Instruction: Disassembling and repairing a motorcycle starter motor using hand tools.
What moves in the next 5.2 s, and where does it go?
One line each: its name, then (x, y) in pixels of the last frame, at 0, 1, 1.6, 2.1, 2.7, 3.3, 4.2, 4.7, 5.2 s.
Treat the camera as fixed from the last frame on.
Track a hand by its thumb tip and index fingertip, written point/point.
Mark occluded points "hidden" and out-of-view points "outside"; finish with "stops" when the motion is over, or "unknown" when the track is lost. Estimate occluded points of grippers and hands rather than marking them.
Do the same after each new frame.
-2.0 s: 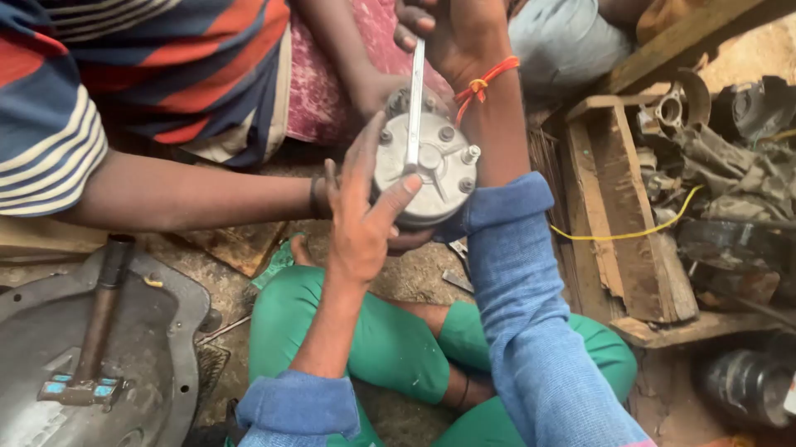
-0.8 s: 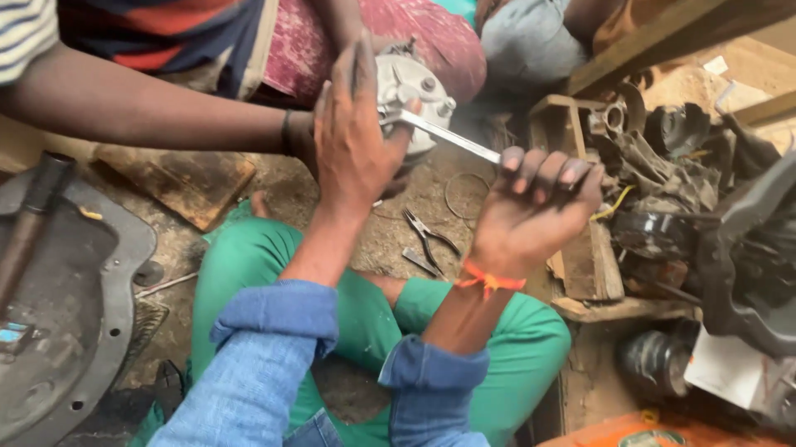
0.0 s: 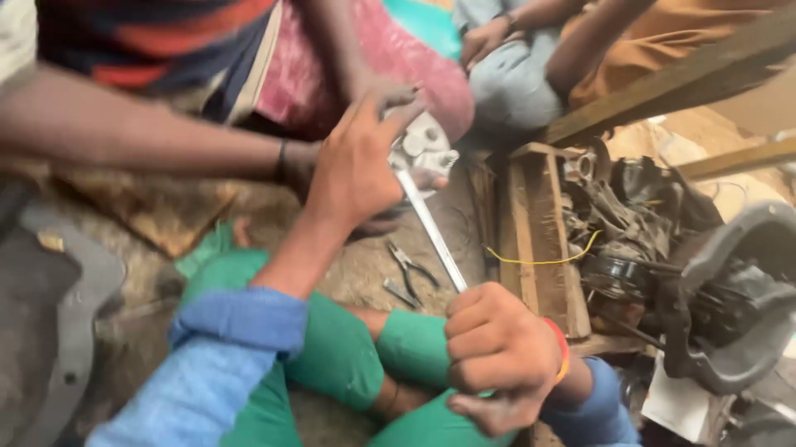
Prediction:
silver offset ring spanner: (445, 258) (383, 292) (470, 334) (572, 282) (550, 252) (500, 282) (360, 210) (604, 223) (519, 277)
starter motor with silver end cap: (404, 155) (409, 170) (409, 152) (420, 144) (427, 140) (424, 154) (422, 172) (421, 171) (443, 163)
left hand: (444, 182)/(423, 103) (427, 152)/(418, 114) (424, 190)/(414, 94) (450, 184)/(470, 155) (460, 179)/(470, 160) (448, 179)/(449, 171) (420, 125)/(428, 114) (421, 134)/(441, 123) (469, 188)/(484, 172)
right hand: (452, 400)/(475, 381) (313, 378)/(359, 413) outside (640, 446)/(588, 409) (616, 379)/(594, 372) (445, 394)/(476, 397) (224, 208)/(235, 192) (565, 367)/(600, 377) (508, 430)/(559, 413)

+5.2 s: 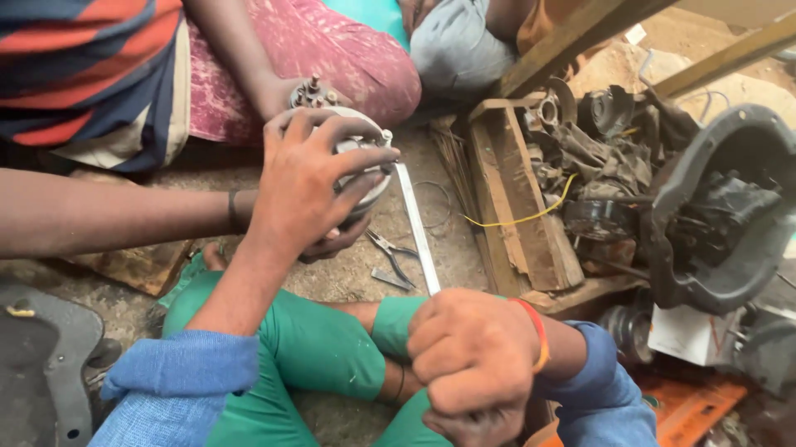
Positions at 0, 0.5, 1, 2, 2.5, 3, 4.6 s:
silver offset ring spanner: (425, 258) (459, 228) (486, 200) (456, 198) (458, 196) (409, 225) (474, 259)
starter motor with silver end cap: (346, 159) (334, 148) (340, 156) (364, 165) hidden hidden hidden
left hand: (379, 178)/(388, 159) (386, 181)/(382, 157) (375, 197)/(381, 163) (370, 171)/(357, 159) unknown
right hand: (430, 412)/(480, 384) (549, 333)/(529, 321) (639, 206)/(577, 235) (601, 233)/(540, 232) (596, 266)/(538, 248) (521, 304)/(462, 302) (551, 308)/(496, 311)

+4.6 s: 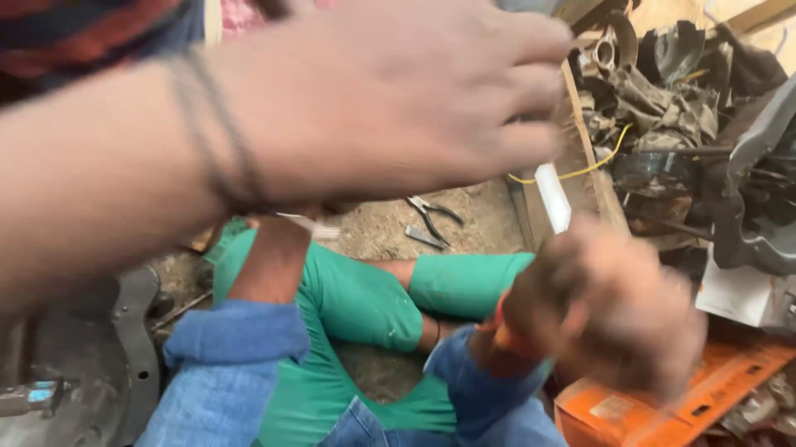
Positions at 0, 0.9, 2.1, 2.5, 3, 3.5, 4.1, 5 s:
silver offset ring spanner: (556, 205) outside (493, 25) stops
starter motor with silver end cap: hidden (385, 101) (397, 77) (394, 84) (401, 70) (394, 83) (388, 84) (387, 84)
left hand: (486, 161)/(512, 138) (300, 1)/outside (374, 134)/(357, 122) (379, 161)/(395, 146) (335, 234)/(314, 218) (379, 76)/(382, 37) (351, 47)/(364, 18) (348, 44)/(366, 19)
right hand: (648, 259)/(577, 260) outside (425, 46)/(411, 25) (424, 40)/(411, 21) (426, 43)/(415, 22) stops

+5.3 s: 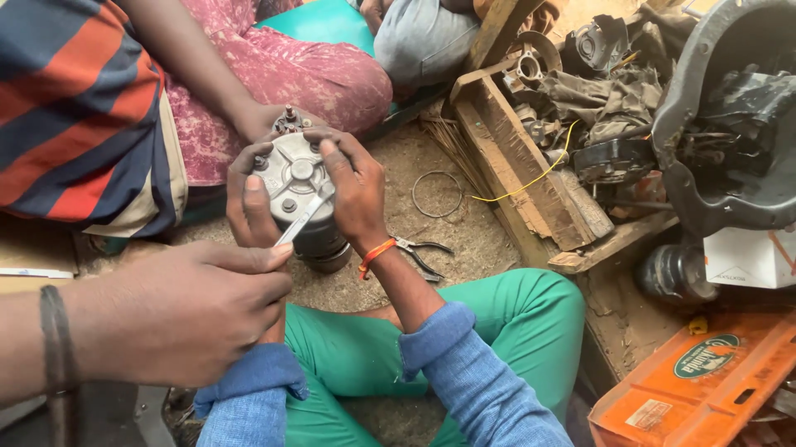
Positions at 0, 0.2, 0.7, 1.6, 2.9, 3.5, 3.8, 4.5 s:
silver offset ring spanner: (291, 232) (291, 232) (291, 232) (363, 213) (367, 97) (347, 112) (366, 131) (357, 141)
starter motor with silver end cap: (306, 189) (309, 187) (295, 189) (282, 183) (303, 172) (300, 176) (309, 174) (302, 169)
left hand: (292, 185)/(293, 155) (267, 213)/(261, 186) (253, 193)/(260, 201) (238, 201)/(264, 195) (324, 178)/(311, 164) (330, 184)/(306, 163) (335, 176)/(312, 165) (333, 175)/(312, 162)
right hand: (328, 146)/(312, 136) (356, 136)/(316, 135) (381, 164)/(358, 145) (408, 183)/(411, 165) (350, 139)/(345, 140) (339, 139)/(322, 129) (364, 139)/(354, 133) (362, 138)/(353, 131)

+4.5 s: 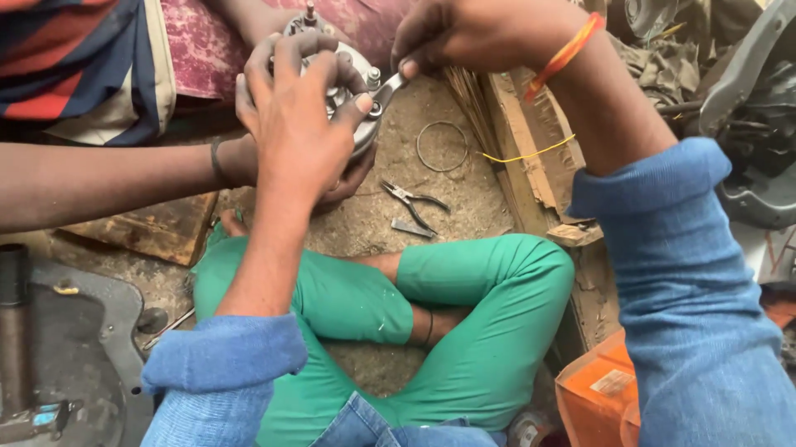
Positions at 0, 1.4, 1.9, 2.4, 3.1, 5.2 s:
silver offset ring spanner: (410, 68) hidden (470, 81) (454, 131) (507, 25) hidden
starter motor with silver end cap: (338, 93) (341, 91) (340, 82) (341, 85) (353, 93) (309, 44)
left hand: (371, 107)/(351, 88) (384, 119)/(336, 49) (385, 104)/(341, 67) (385, 102)/(339, 67) (299, 46)/outside (331, 4)/outside

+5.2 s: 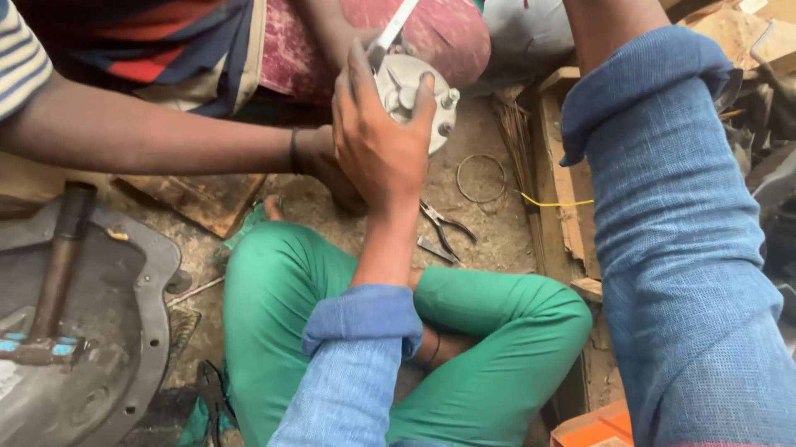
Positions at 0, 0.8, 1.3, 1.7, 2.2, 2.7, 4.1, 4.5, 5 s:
silver offset ring spanner: hidden hidden (479, 146) (449, 175) (434, 182) (573, 82) (517, 41) (518, 51) (496, 67)
starter motor with silver end cap: (404, 109) (427, 123) (427, 133) (423, 134) (415, 145) (424, 114) (436, 113) (438, 113) (443, 118)
left hand: (431, 81)/(355, 35) (440, 86)/(367, 64) (430, 96)/(384, 96) (439, 99)/(375, 87) (431, 117)/(363, 91) (450, 99)/(386, 36) (454, 99)/(448, 68) (450, 100)/(448, 69) (450, 93)/(431, 57)

